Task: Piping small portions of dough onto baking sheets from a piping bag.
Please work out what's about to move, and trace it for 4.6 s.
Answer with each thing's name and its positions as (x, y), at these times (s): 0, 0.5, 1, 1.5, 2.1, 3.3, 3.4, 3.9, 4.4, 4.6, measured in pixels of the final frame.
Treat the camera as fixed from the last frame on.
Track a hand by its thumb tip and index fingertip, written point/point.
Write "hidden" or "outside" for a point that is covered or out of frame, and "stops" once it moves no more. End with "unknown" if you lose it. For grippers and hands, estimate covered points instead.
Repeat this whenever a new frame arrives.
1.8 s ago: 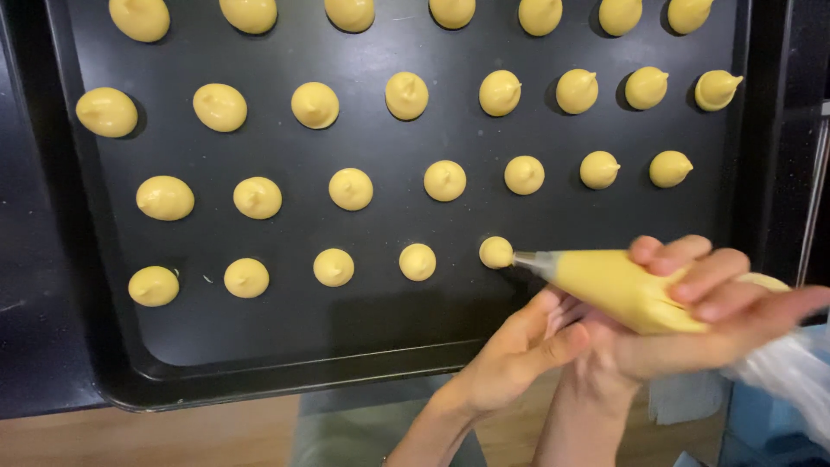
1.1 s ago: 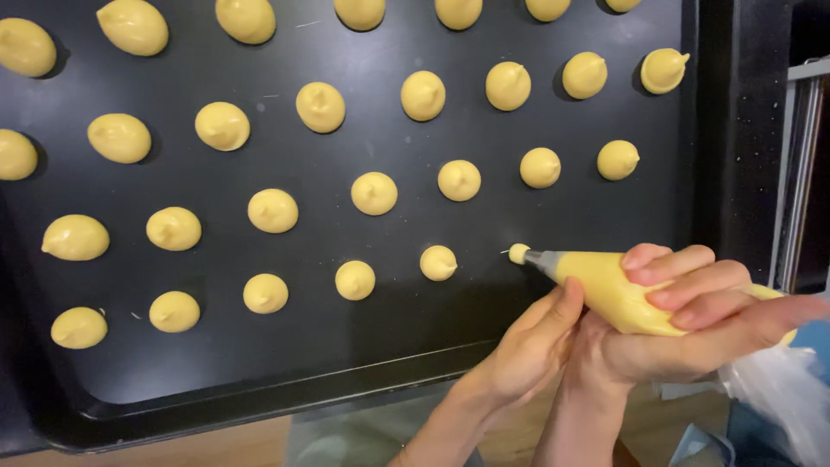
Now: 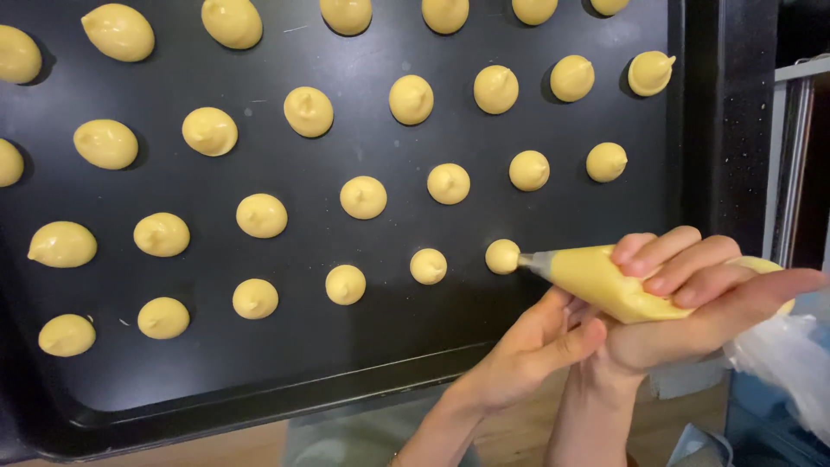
clear piping bag with metal nozzle: (629, 284) (709, 286) (698, 291) (697, 284) (778, 303) (774, 278) (766, 277) (794, 276) (572, 378) (452, 432)
left hand: (594, 328)/(609, 268) (652, 287)/(693, 272) (645, 288)/(683, 285) (662, 297)/(677, 267) (737, 316)/(735, 272) (721, 274)/(754, 272) (728, 274)/(753, 267) (742, 280)/(765, 276) (762, 431)/(730, 332) outside/(386, 403)
right hand: (815, 308)/(686, 310) outside/(776, 313) outside/(753, 332) outside/(780, 306) outside outside outside outside unknown

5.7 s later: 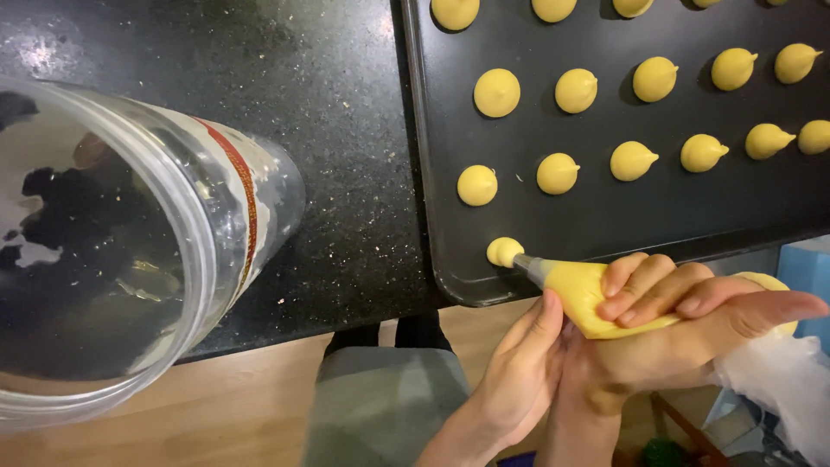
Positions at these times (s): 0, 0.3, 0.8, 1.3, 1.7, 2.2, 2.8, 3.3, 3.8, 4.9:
clear piping bag with metal nozzle: (622, 302) (616, 297) (626, 283) (726, 306) (692, 272) (685, 279) (697, 264) (768, 291) (738, 255) (764, 234)
left hand: (547, 299)/(593, 285) (539, 297)/(588, 281) (574, 305)/(597, 264) (653, 324)/(667, 258) (632, 278)/(671, 263) (639, 283)/(676, 270) (673, 292)/(677, 246) (744, 309)/(746, 256) (691, 262)/(729, 251) (726, 282)/(723, 242)
right hand: (793, 334)/(678, 321) (795, 336)/(666, 318) (822, 298)/(701, 281) outside/(815, 301) outside/(767, 274) outside/(775, 274) outside/(792, 245) outside outside outside

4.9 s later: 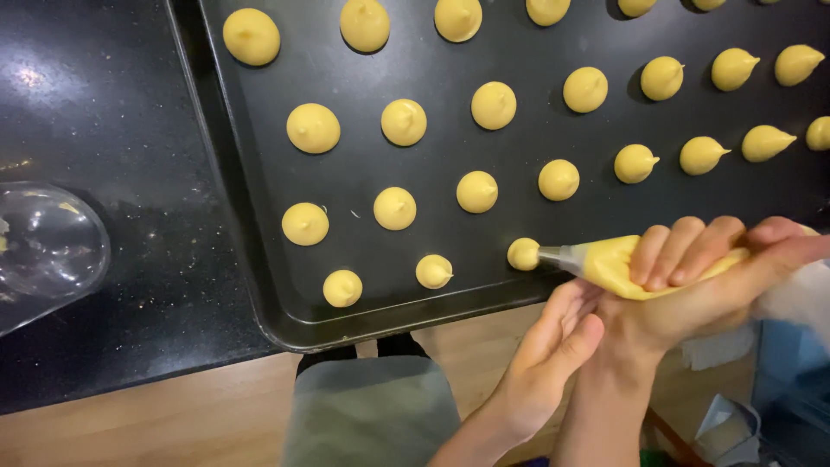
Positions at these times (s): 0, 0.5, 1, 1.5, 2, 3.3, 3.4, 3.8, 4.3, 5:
clear piping bag with metal nozzle: (638, 267) (771, 308) hidden hidden (732, 422) (752, 284) (751, 282) (778, 296) (772, 281) (792, 281)
left hand: (591, 322)/(604, 274) (649, 403)/(643, 371) unknown
right hand: (826, 248)/(739, 241) outside unknown

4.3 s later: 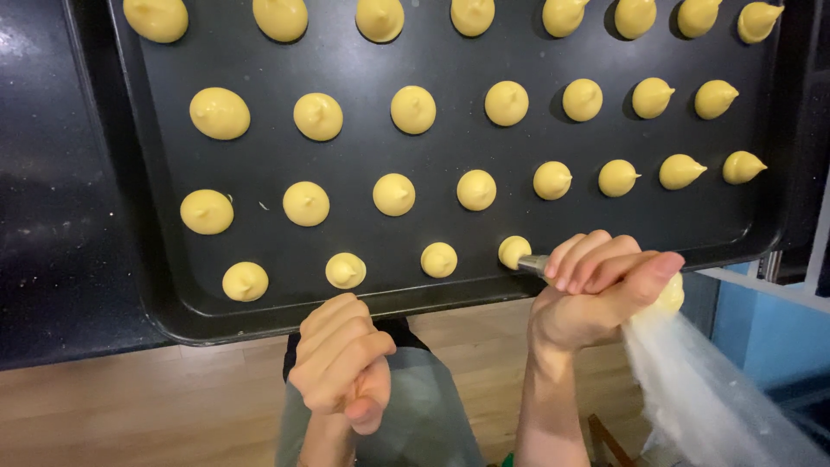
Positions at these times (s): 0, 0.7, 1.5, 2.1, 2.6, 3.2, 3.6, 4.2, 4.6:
clear piping bag with metal nozzle: (652, 301) (667, 302) (742, 283) (736, 303) (735, 278) (738, 261) (825, 287) hidden hidden
left hand: (357, 407)/(385, 341) (352, 412)/(383, 341) (356, 409)/(385, 337) (364, 406)/(386, 339) (366, 406)/(384, 337) (371, 400)/(385, 334) (369, 366)/(378, 339) unknown
right hand: (684, 268)/(596, 293) (681, 275)/(603, 285) (783, 247)/(680, 271) (782, 261)/(680, 286) (778, 244)/(687, 269) (768, 225)/(680, 263) outside/(818, 284) unknown

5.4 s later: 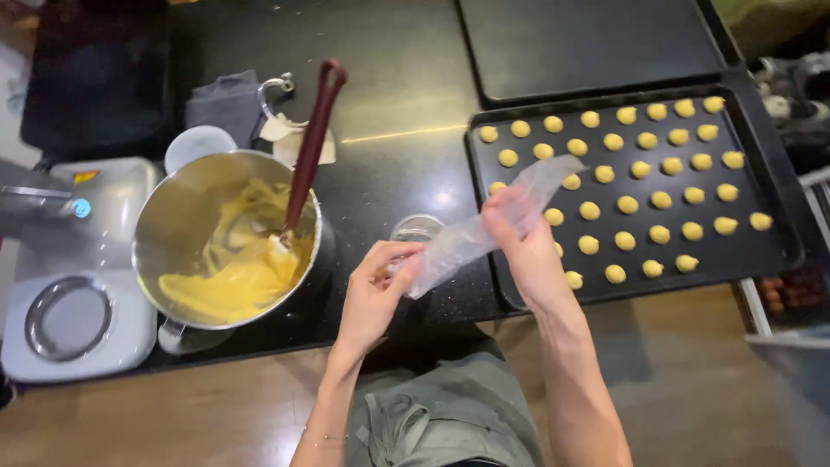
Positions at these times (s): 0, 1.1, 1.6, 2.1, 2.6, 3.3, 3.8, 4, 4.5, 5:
clear piping bag with metal nozzle: (464, 241) (432, 242) (425, 276) (421, 270) (391, 285) stops
steel mixing bowl: (231, 243) (231, 243) (231, 243) (231, 243) (233, 245) (118, 350) outside outside outside outside
spatula with maroon handle: (307, 162) (307, 162) (307, 162) (307, 162) (318, 181) (315, 270) (293, 282) (256, 287) (335, 275) (307, 347)
left hand: (416, 270)/(416, 245) (359, 249)/(365, 251) (368, 280)/(377, 275) (353, 290)/(359, 283) (155, 306)/(170, 265) (79, 363)/(94, 301) outside outside outside outside
right hand: (499, 211)/(484, 201) (496, 214)/(508, 216) (475, 235)/(469, 248) (473, 257)/(479, 255) (275, 203)/(281, 163) (266, 277)/(280, 270) (230, 325)/(235, 321) (170, 341)/(168, 329) (310, 353)/(304, 297) (309, 389)/(312, 354)

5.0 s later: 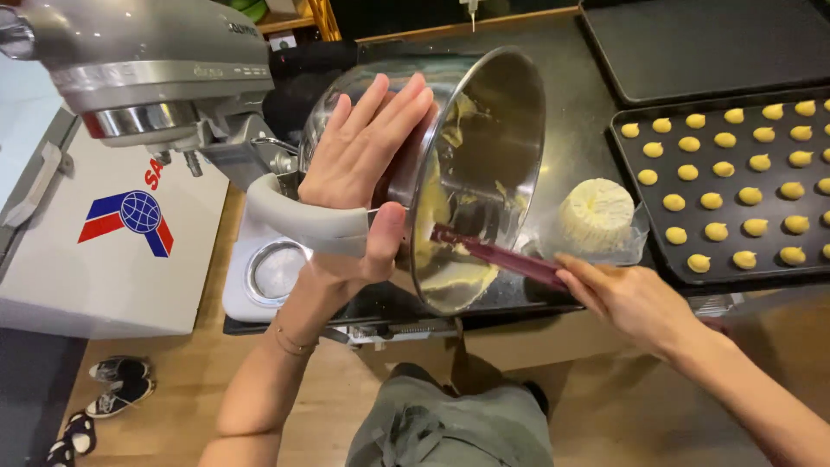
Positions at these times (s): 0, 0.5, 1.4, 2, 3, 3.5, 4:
clear piping bag with metal nozzle: (594, 223) (594, 223) (594, 223) (594, 223) (589, 146) (620, 162) (601, 188)
tall clear plastic cup: (591, 223) (591, 223) (591, 223) (591, 223) (547, 161) (571, 163) (552, 187)
steel mixing bowl: (441, 175) (433, 180) (475, 197) (479, 175) stops
spatula with maroon handle: (534, 269) (548, 312) (620, 201) (632, 103) (676, 118) (677, 145) (628, 163)
left hand: (403, 199)/(412, 104) (334, 185)/(376, 125) (389, 242)/(399, 206) (577, 278)/(531, 265) (608, 163)/(547, 135) (633, 182)/(585, 143) (620, 209)/(565, 175)
right hand: (568, 283)/(562, 257) (586, 328)/(572, 302) (687, 207)/(671, 202) (744, 92)/(722, 96) (807, 175)/(774, 151) outside/(782, 204) (766, 207)/(769, 182)

